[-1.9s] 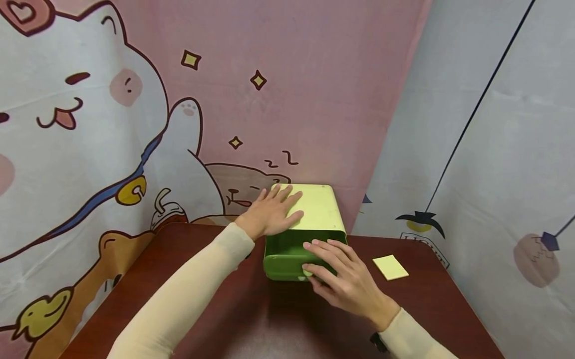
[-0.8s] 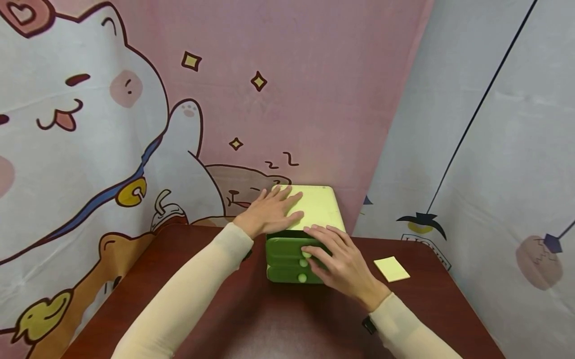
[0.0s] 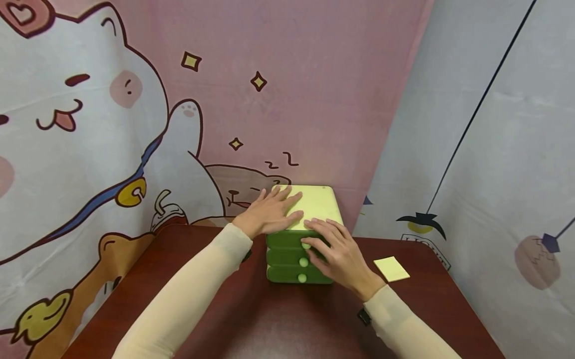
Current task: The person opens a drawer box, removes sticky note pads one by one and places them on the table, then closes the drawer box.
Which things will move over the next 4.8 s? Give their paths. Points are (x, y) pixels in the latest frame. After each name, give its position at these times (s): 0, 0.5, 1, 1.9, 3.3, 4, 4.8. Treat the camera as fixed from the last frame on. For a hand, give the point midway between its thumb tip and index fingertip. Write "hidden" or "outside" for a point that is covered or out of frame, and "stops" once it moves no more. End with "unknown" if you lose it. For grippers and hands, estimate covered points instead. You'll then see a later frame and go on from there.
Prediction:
right hand: (311, 246) (311, 246) (311, 248) (311, 273) (309, 262) (307, 266) (308, 276)

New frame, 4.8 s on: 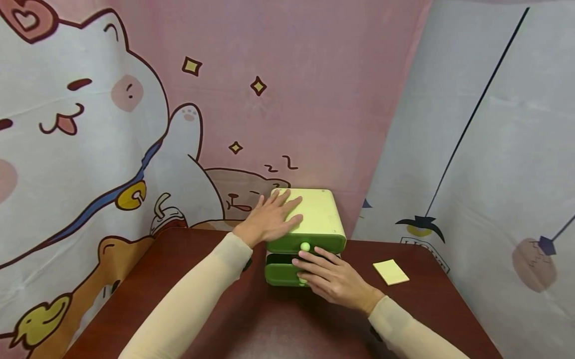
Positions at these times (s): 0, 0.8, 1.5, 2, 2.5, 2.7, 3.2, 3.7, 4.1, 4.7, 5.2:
green plastic drawer with round knob: (294, 269) (293, 273) (295, 276) (296, 276) (299, 277) (300, 278) (300, 279) (302, 281) (303, 285) (302, 290) (304, 292)
right hand: (308, 279) (307, 286) (308, 294) (309, 298) (310, 303) (310, 306) (310, 307) (311, 313) (313, 320) (310, 331) (314, 335)

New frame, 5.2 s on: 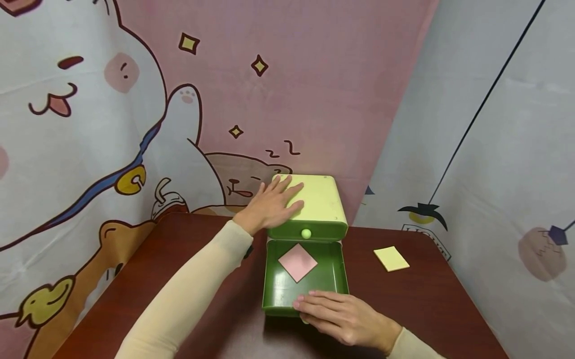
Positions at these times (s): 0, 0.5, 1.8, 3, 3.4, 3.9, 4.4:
right hand: (314, 322) (315, 322) (307, 320) (305, 299) (305, 295) (305, 287) (302, 285)

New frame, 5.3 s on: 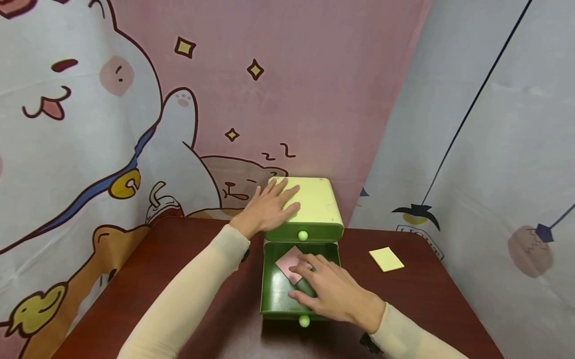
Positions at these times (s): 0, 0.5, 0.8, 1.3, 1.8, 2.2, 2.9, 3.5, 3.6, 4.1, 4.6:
pink sticky note pad: (292, 264) (292, 264) (292, 264) (292, 264) (290, 265) (290, 266) (289, 275) stops

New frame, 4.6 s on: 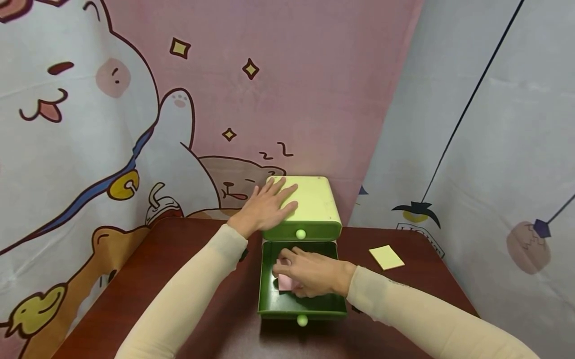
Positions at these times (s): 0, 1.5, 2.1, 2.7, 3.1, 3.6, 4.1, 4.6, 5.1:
pink sticky note pad: (288, 277) (291, 272) (296, 266) (305, 267) (313, 266) (322, 264) (332, 262) (338, 263) (341, 264)
right hand: (292, 285) (292, 281) (297, 275) (305, 274) (313, 273) (323, 269) (332, 266) (339, 267) (340, 267)

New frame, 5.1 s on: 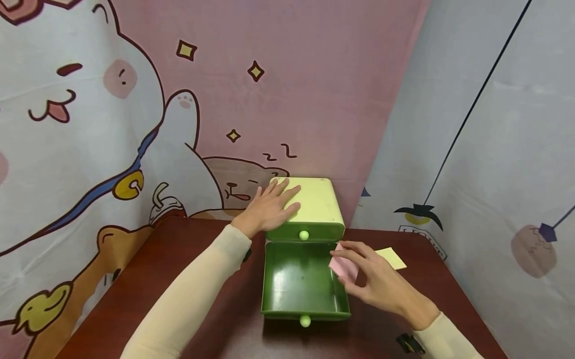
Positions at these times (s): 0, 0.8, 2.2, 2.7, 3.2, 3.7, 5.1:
pink sticky note pad: (344, 265) (366, 264) (397, 278) (397, 279) (393, 276) (395, 277) hidden
right hand: (343, 268) (367, 261) (403, 278) (403, 279) (402, 277) (403, 278) (378, 259)

